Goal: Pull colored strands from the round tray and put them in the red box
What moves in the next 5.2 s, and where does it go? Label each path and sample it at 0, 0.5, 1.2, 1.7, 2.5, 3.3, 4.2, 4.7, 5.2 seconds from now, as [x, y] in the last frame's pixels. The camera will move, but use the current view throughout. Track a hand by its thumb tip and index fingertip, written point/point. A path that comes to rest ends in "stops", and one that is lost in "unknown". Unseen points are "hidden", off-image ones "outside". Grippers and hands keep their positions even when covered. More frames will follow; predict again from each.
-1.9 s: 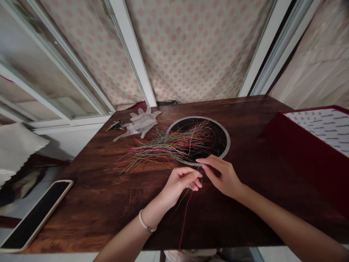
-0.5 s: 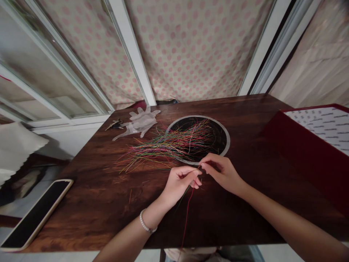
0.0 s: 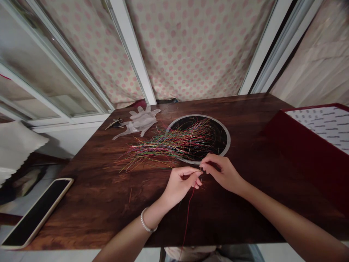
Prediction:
red and green strand pair: [189, 203] [188, 204] [188, 203] [191, 204] [203, 198] [221, 153] [347, 138] [322, 140] hidden
left hand: [203, 172]/[205, 175] [205, 175]/[207, 175] [201, 170]/[203, 172] [202, 176]/[206, 179] [205, 152]/[207, 153] [226, 121]/[223, 122] outside [344, 107]/[334, 108] [327, 90]/[328, 83]
right hand: [203, 165]/[202, 170] [203, 165]/[205, 170] [202, 168]/[203, 171] [202, 171]/[210, 176] [205, 162]/[196, 170] [218, 155]/[211, 163] unknown

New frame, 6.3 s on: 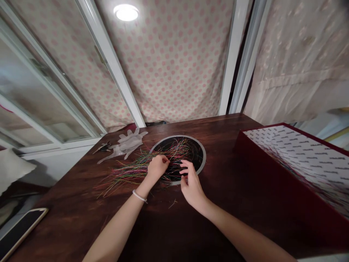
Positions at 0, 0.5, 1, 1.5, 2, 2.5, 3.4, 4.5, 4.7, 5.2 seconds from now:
white and green strand pair: [174, 154] [183, 166] [175, 186] [147, 190] [153, 178] [149, 184] [145, 187] [145, 189] stops
left hand: [168, 162]/[169, 163] [172, 183]/[169, 186] [161, 207]/[161, 206] [167, 194]/[172, 190] [152, 175]/[156, 176] [164, 181]/[167, 184] [168, 185]/[172, 186] [167, 187]/[170, 191] [166, 187]/[169, 192] [166, 183]/[167, 188]
right hand: [185, 179]/[181, 162] [182, 171]/[178, 159] [188, 163]/[182, 156] [165, 198]/[160, 176] [178, 180]/[176, 182] [176, 181]/[172, 184] [174, 182]/[170, 183] [170, 184]/[171, 190] [170, 184]/[170, 190] [171, 185]/[168, 187]

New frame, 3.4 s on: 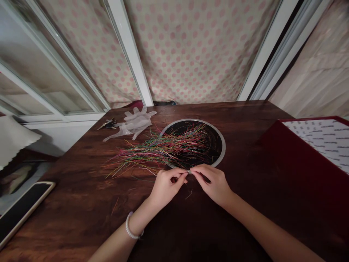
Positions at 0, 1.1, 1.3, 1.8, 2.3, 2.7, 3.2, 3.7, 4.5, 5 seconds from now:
left hand: [187, 174]/[190, 175] [185, 177]/[189, 180] [186, 177]/[189, 182] [186, 173]/[186, 178] [186, 176]/[188, 179] [185, 177]/[189, 177] stops
right hand: [196, 172]/[190, 173] [190, 174]/[191, 180] [192, 175]/[190, 180] [192, 175]/[188, 177] [192, 173]/[192, 182] [194, 174]/[193, 182] [196, 176]/[192, 181] [196, 172]/[191, 168] [194, 175]/[190, 175] [193, 174]/[191, 179]

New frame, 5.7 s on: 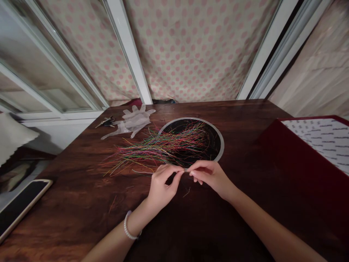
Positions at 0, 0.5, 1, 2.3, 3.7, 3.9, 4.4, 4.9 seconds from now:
white and green strand pair: [156, 173] [157, 174] [173, 179] [222, 201] [196, 158] [185, 155] [178, 154] [171, 157]
left hand: [181, 172]/[185, 173] [184, 175]/[187, 176] [187, 141]/[188, 144] [225, 142]/[218, 146] [187, 118]/[185, 123] [173, 113]/[172, 116] [165, 108]/[164, 111] [156, 104]/[155, 106]
right hand: [190, 173]/[187, 173] [194, 172]/[189, 176] [192, 170]/[192, 157] [218, 151]/[204, 164] [200, 163]/[192, 174] [195, 166]/[187, 176] [187, 177]/[193, 192] [184, 192]/[196, 204]

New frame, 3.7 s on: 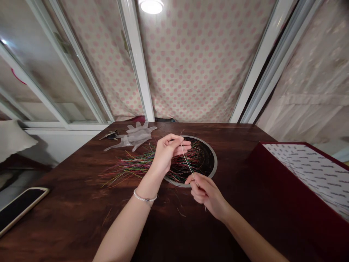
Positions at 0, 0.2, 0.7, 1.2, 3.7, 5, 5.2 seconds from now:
white and green strand pair: [191, 170] [182, 168] [176, 166] [171, 168] hidden hidden hidden
left hand: [185, 138]/[184, 141] [175, 133]/[174, 135] [170, 129]/[168, 131] [164, 126]/[162, 128] unknown
right hand: [194, 175]/[187, 185] [190, 178]/[183, 188] [183, 188]/[187, 204] [179, 204]/[190, 216] [181, 187]/[178, 187] [182, 189]/[178, 190] [184, 189]/[180, 182]

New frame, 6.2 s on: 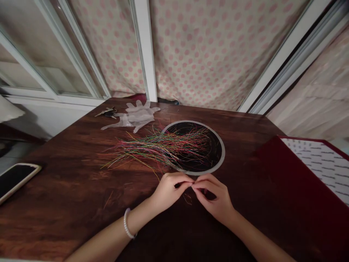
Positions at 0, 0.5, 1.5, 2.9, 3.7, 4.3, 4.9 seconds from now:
right hand: [196, 188]/[192, 188] [198, 192]/[192, 193] [288, 160]/[299, 158] [195, 188]/[196, 188] [197, 188]/[198, 189] [198, 187]/[200, 186] [204, 181]/[205, 180]

